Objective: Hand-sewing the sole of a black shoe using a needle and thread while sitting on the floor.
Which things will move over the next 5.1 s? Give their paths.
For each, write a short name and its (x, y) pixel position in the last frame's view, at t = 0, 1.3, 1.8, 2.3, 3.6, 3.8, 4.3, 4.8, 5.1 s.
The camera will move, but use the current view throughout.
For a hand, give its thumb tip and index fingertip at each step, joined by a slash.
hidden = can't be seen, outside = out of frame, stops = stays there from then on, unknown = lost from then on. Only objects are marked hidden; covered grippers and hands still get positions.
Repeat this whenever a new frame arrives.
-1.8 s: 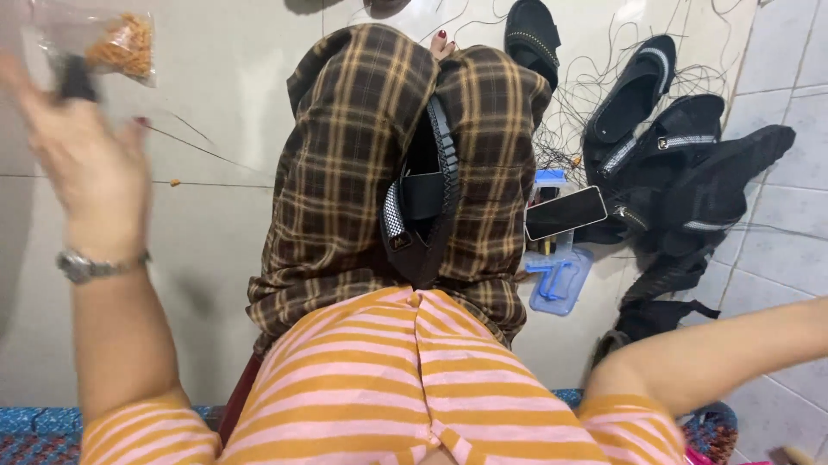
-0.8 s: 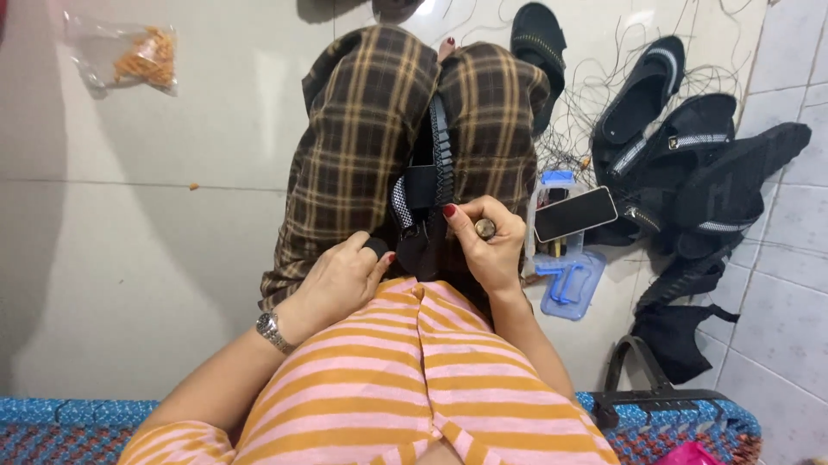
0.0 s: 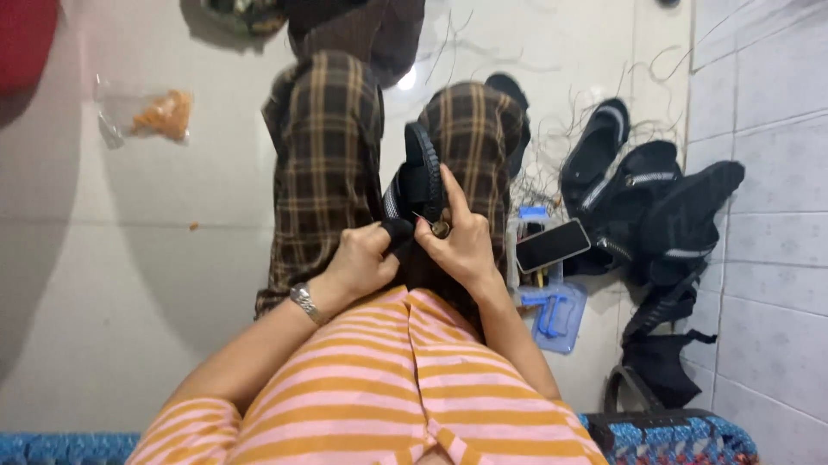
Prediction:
wooden-handled sewing awl: (441, 229) (473, 220) (474, 221) (459, 203) (459, 198) (459, 197) (479, 206) (500, 215) (514, 221)
black sewing thread: (411, 222) (369, 219) hidden hidden (421, 233) (425, 218) (419, 234) (422, 211) (462, 211)
left hand: (396, 254)/(394, 251) (328, 214)/(318, 195) (428, 240)/(405, 245) (427, 239)/(404, 242) (409, 226)/(411, 227) (415, 224)/(415, 227) (407, 234)/(408, 234) (411, 225)/(409, 222) (403, 224)/(403, 213)
right hand: (420, 224)/(438, 168) (474, 238)/(446, 206) (478, 247)/(445, 203) (463, 216)/(435, 202) (448, 211)/(448, 203) (456, 202)/(452, 196) (454, 208)/(451, 209) (453, 207)/(445, 201) (530, 238)/(490, 208)

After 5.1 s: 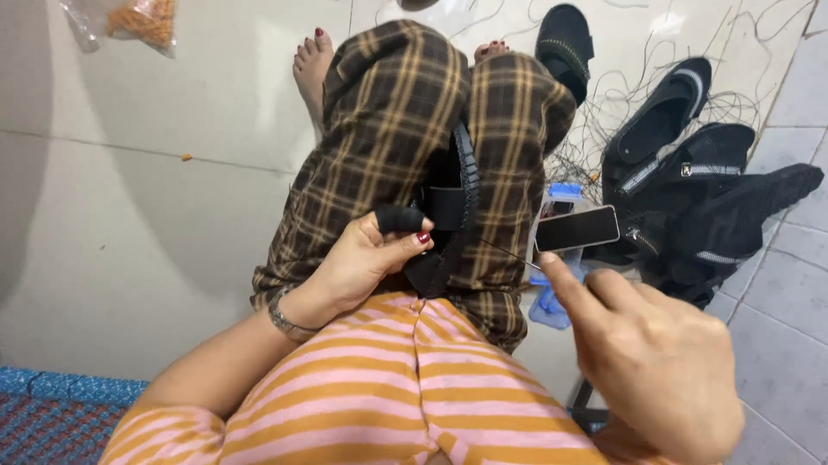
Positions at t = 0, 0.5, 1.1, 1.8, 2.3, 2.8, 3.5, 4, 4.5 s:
wooden-handled sewing awl: (559, 278) (536, 263) (526, 258) outside (575, 235) (526, 235) (561, 238) (520, 240) (506, 230)
black sewing thread: (497, 249) (485, 251) (473, 260) (240, 187) (272, 155) (468, 231) (502, 211) hidden hidden
left hand: (422, 244)/(423, 228) (452, 227)/(452, 214) (451, 260)/(443, 249) (164, 155)/(119, 122) (246, 176)/(232, 164) (402, 283)/(395, 276) (295, 188)/(277, 204) (440, 273)/(424, 246) (457, 266)/(433, 256)
right hand: (575, 302)/(533, 256) (488, 270)/(489, 268) (506, 264)/(490, 258) outside (541, 216)/(537, 203) (483, 232)/(487, 230) (548, 230)/(541, 203) (512, 253)/(478, 230) (496, 253)/(476, 225)

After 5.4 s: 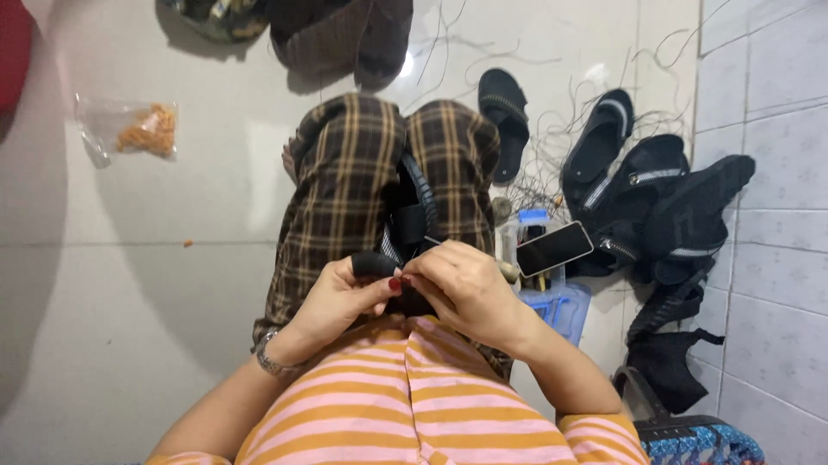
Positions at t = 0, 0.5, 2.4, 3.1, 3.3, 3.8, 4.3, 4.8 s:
wooden-handled sewing awl: (498, 267) (449, 228) (796, 302) (479, 254) (462, 260) (492, 257) (485, 246) (482, 242)
black sewing thread: (400, 273) (407, 248) (244, 251) (425, 251) (401, 269) hidden hidden hidden
left hand: (402, 283)/(405, 270) (396, 263)/(397, 265) (201, 256)/(195, 239) (394, 263)/(393, 209) (372, 301)/(341, 317) (333, 234)/(314, 186) (423, 270)/(410, 196) (432, 260)/(413, 204)
right hand: (410, 279)/(406, 272) (448, 235)/(448, 227) outside (443, 247)/(444, 242) (429, 249)/(431, 254) (489, 278)/(469, 242) (479, 258)/(445, 237) (483, 258)/(448, 232)

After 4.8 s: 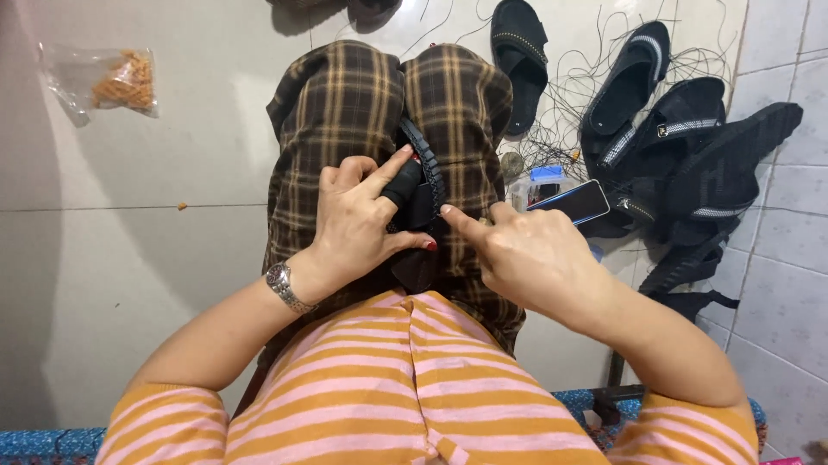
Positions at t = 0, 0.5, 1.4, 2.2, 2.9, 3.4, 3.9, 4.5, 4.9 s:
black sandal with patterned strap: (418, 207) (412, 203) (403, 217) stops
wooden-handled sewing awl: (485, 222) (462, 216) (518, 243) (442, 214) (526, 248) (451, 220) (482, 240) (524, 268) (503, 253)
black sewing thread: hidden hidden (398, 241) (401, 223) (410, 263) (395, 224) (415, 243) (469, 267) (451, 252)
left hand: (429, 239)/(407, 177) (428, 241)/(389, 200) (407, 261)/(408, 253) (415, 237)/(411, 241) (408, 279)/(411, 274) (408, 245)/(406, 250) (405, 255)/(407, 255) (345, 241)/(343, 218) (342, 241)/(333, 224)
right hand: (486, 240)/(447, 210) (451, 234)/(432, 216) (412, 246)/(399, 234) (445, 218)/(449, 211) (418, 257)/(417, 255) (454, 223)/(457, 223) (467, 250)/(440, 230) (481, 287)/(478, 290) (482, 247)/(465, 218)

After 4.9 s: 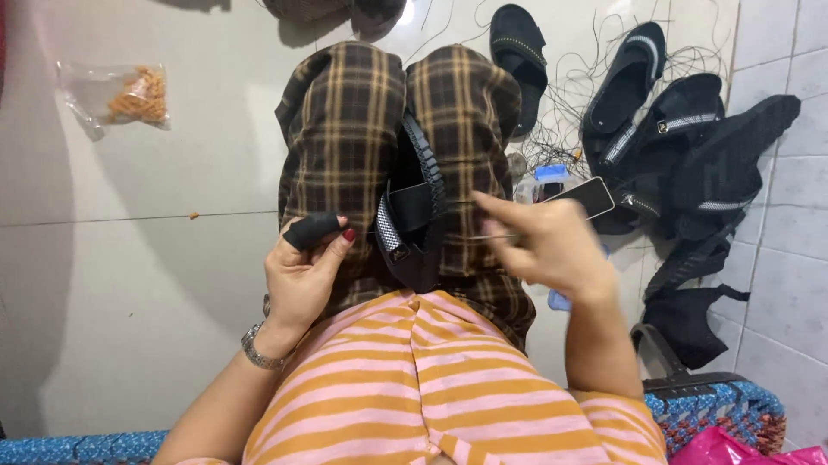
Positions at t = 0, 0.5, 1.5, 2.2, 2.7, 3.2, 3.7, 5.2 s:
black sandal with patterned strap: (411, 207) (411, 207) (411, 207) (440, 211) (418, 202) (418, 202) (412, 210) (413, 169)
wooden-handled sewing awl: (510, 236) (816, 223) (515, 173) (550, 217) (538, 219) (521, 220) (495, 223) (461, 247)
black sewing thread: (459, 238) (233, 212) (453, 222) hidden hidden hidden hidden (414, 186)
left hand: (353, 230)/(344, 214) (161, 212)/(144, 191) (333, 265)/(317, 280) (434, 280)/(439, 271) (334, 151)/(367, 138) (98, 70)/(28, 42) (420, 169)/(389, 123) (384, 189)/(412, 199)
right hand: (488, 232)/(472, 204) (803, 235)/(802, 217) (489, 165)/(496, 169) (530, 218)/(538, 211) (527, 165)/(521, 160) (576, 198)/(569, 181) (483, 240)/(449, 209) (436, 246)/(444, 222)

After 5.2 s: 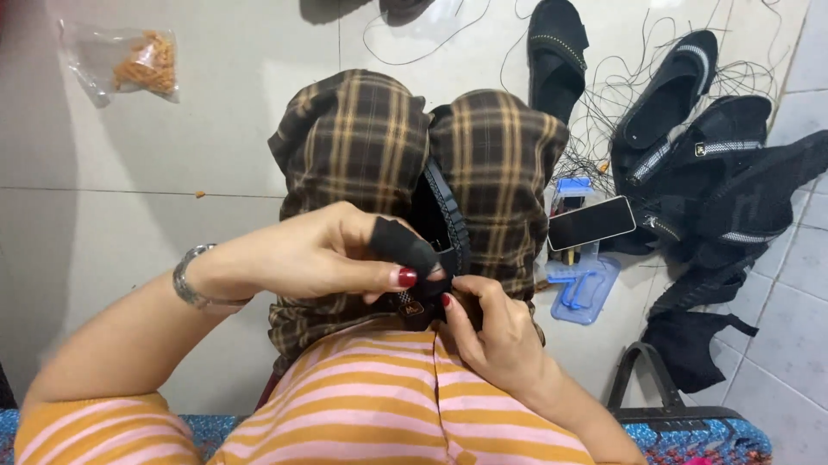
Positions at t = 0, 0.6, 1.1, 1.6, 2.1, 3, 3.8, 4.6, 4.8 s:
black sandal with patterned strap: (437, 248) (432, 261) (432, 261) (432, 261) (432, 261) (432, 261) (433, 268) (428, 265) (430, 273)
wooden-handled sewing awl: (476, 310) (556, 350) (519, 298) (813, 357) (521, 308) (516, 285) (516, 286) (495, 296) (478, 285)
black sewing thread: (437, 274) (495, 294) (479, 290) (551, 304) (470, 276) hidden hidden hidden hidden
left hand: (406, 280)/(433, 283) (424, 257)/(441, 233) (411, 245)/(425, 229) (243, 151)/(244, 135) (385, 268)/(327, 278) (394, 205)/(363, 134) (456, 236)/(423, 197) (456, 227)/(434, 187) (458, 227)/(429, 195)
right hand: (450, 305)/(461, 281) (527, 360)/(525, 310) (511, 283)/(507, 289) (749, 310)/(764, 295) (490, 295)/(490, 265) (510, 303)/(473, 266) (506, 313)/(477, 265) (472, 300)/(459, 270) (459, 291)/(457, 266)

